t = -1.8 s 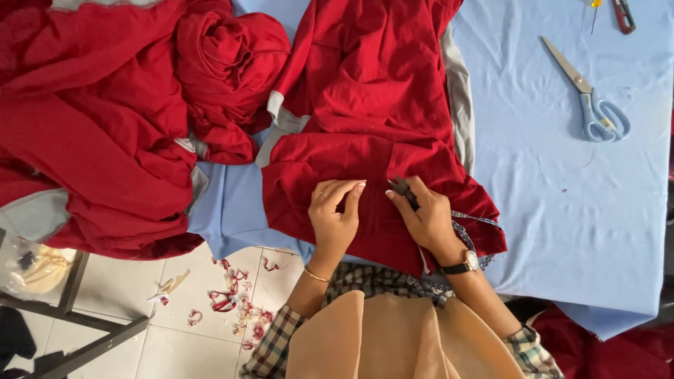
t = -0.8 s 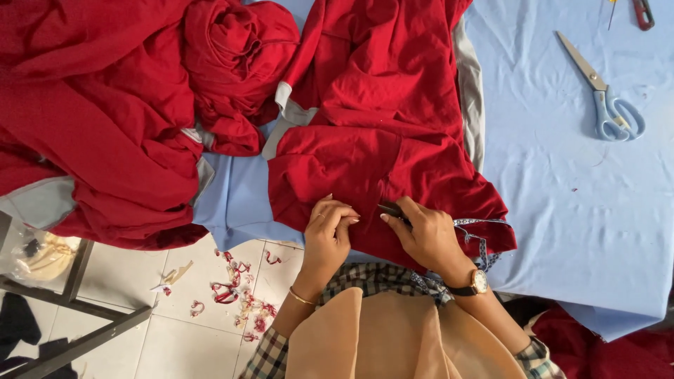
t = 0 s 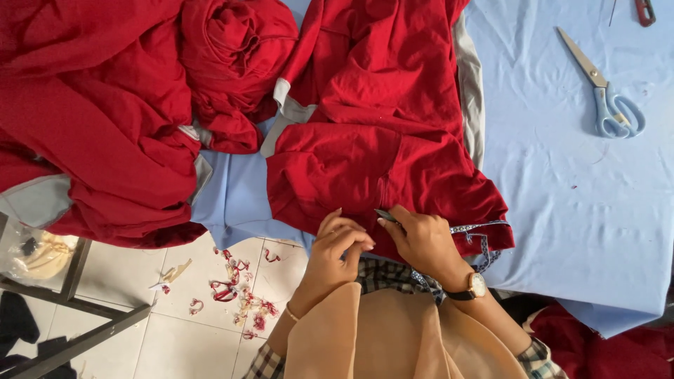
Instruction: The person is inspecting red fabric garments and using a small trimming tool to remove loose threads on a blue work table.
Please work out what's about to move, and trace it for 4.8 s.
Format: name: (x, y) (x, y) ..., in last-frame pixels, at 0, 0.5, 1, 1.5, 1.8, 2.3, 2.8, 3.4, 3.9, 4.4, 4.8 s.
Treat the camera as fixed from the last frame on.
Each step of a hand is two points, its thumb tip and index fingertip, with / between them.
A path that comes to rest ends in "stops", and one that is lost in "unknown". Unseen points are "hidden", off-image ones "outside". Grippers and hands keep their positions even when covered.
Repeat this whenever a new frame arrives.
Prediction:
black thread snips on a cord: (389, 218) (438, 203) (431, 208) (381, 242) (380, 242) (378, 247) (435, 215) (440, 213) (442, 215) (442, 215) (403, 237)
left hand: (371, 238)/(370, 246) (357, 248)/(349, 226) (361, 231)/(361, 232) (366, 238)/(365, 237) (370, 239)/(368, 237) (367, 238)/(367, 239) (287, 225)/(271, 207) (310, 216)/(312, 219) (343, 237)/(327, 213) (393, 233)/(387, 233) (384, 228)/(381, 230)
right hand: (385, 224)/(397, 226) (432, 200)/(435, 211) (417, 215)/(417, 215) (378, 248)/(390, 243) (378, 250)/(389, 244) (378, 256)/(388, 254) (423, 223)/(422, 228) (431, 220)/(431, 230) (438, 217)/(435, 226) (431, 221)/(431, 227) (399, 240)/(409, 239)

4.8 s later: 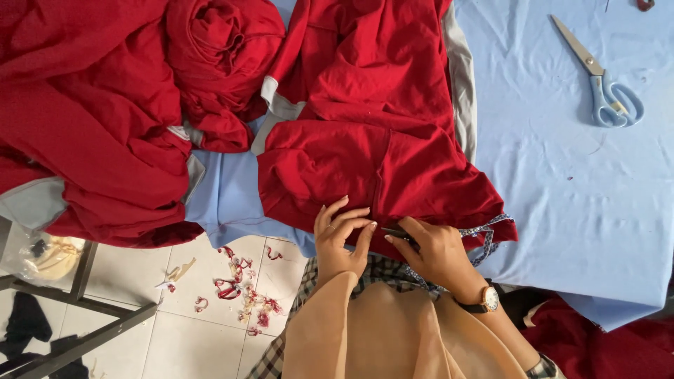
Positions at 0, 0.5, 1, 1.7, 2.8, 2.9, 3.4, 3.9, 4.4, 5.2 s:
black thread snips on a cord: (396, 233) (394, 232) (394, 229) (435, 210) (420, 217) (425, 216) (420, 224) (400, 237) (396, 238) (425, 210)
left hand: (376, 223)/(374, 225) (383, 231)/(382, 234) (384, 231)/(381, 236) (231, 241)/(209, 233) (382, 215)/(386, 215) (374, 209)/(379, 217) (372, 215)/(379, 224) (374, 232)/(377, 233) (378, 239)/(376, 238) (373, 210)/(362, 198)
right hand: (392, 236)/(403, 234) (389, 237)/(400, 232) (392, 234)/(402, 238) (428, 214)/(435, 226) (399, 214)/(398, 221) (402, 213)/(400, 220) (397, 219)/(399, 221) (394, 244)/(409, 246) (394, 245)/(408, 251) (403, 208)/(407, 202)

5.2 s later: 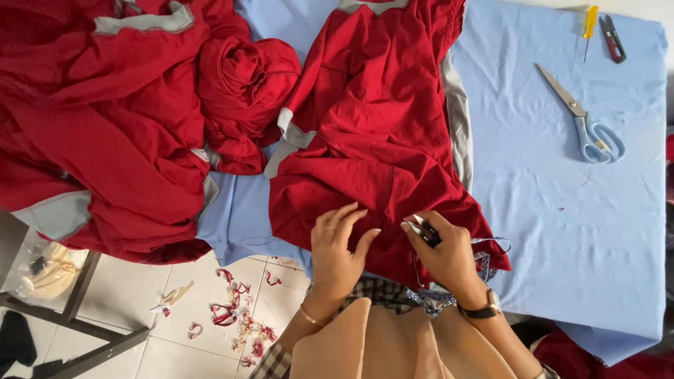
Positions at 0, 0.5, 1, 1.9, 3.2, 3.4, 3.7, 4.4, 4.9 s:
red shirt with grey trim: (379, 145) (376, 144) (377, 144) (379, 145) (375, 151) (376, 151) (405, 153) (405, 156) (402, 162)
black thread snips on a cord: (424, 231) (410, 226) (398, 211) (417, 232) (429, 246) (433, 231) (577, 168) (459, 266) (388, 324)
left hand: (375, 229)/(365, 217) (370, 228)/(370, 229) (382, 222)/(371, 210) (383, 229)/(381, 222) (281, 226)/(285, 224) (281, 217)/(275, 206) (311, 229)/(310, 224) (328, 230)/(328, 227) (316, 215)/(319, 240)
right hand: (404, 228)/(407, 222) (396, 223)/(395, 219) (381, 213)/(386, 214) (393, 229)/(393, 232) (412, 256)/(418, 222) (425, 231)/(422, 223) (558, 150)/(559, 168) (386, 285)/(370, 278) (369, 328)/(384, 330)

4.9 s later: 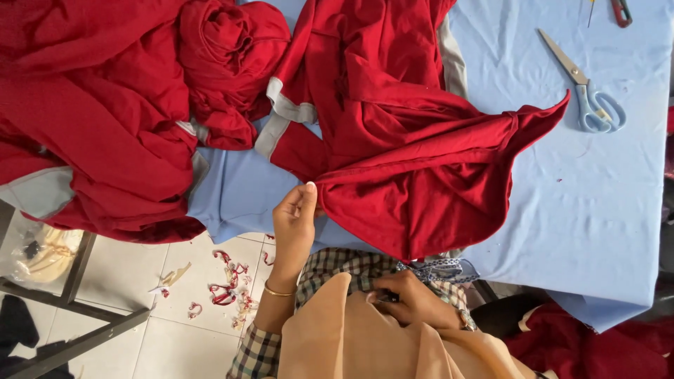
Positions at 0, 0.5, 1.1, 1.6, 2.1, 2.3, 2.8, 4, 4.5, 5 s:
red shirt with grey trim: (400, 132) (399, 129) (440, 149) (649, 33) (465, 100) (447, 105) (456, 91) (437, 101) stops
black thread snips on a cord: (385, 297) (444, 276) hidden hidden (480, 267) (452, 233) (491, 166) (562, 194) (566, 199) (568, 206)
left hand: (311, 187)/(314, 213) (307, 199)/(306, 226) (311, 284)/(326, 269) outside unknown
right hand: (366, 301)/(381, 302) (436, 279)/(422, 276) (606, 192)/(613, 176) unknown

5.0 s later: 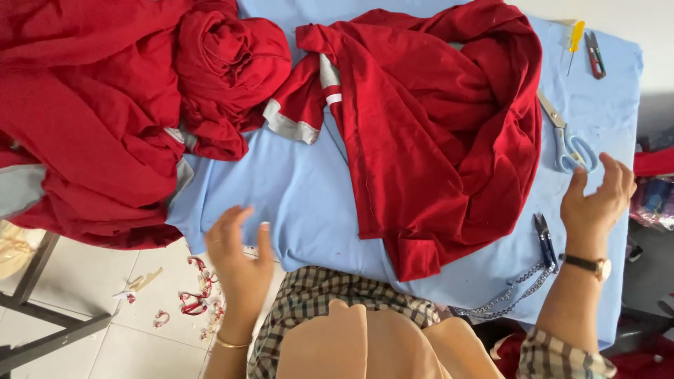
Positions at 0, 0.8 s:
left hand: (265, 227)/(253, 212) (332, 230)/(340, 227)
right hand: (578, 175)/(596, 159) (536, 240)/(549, 236)

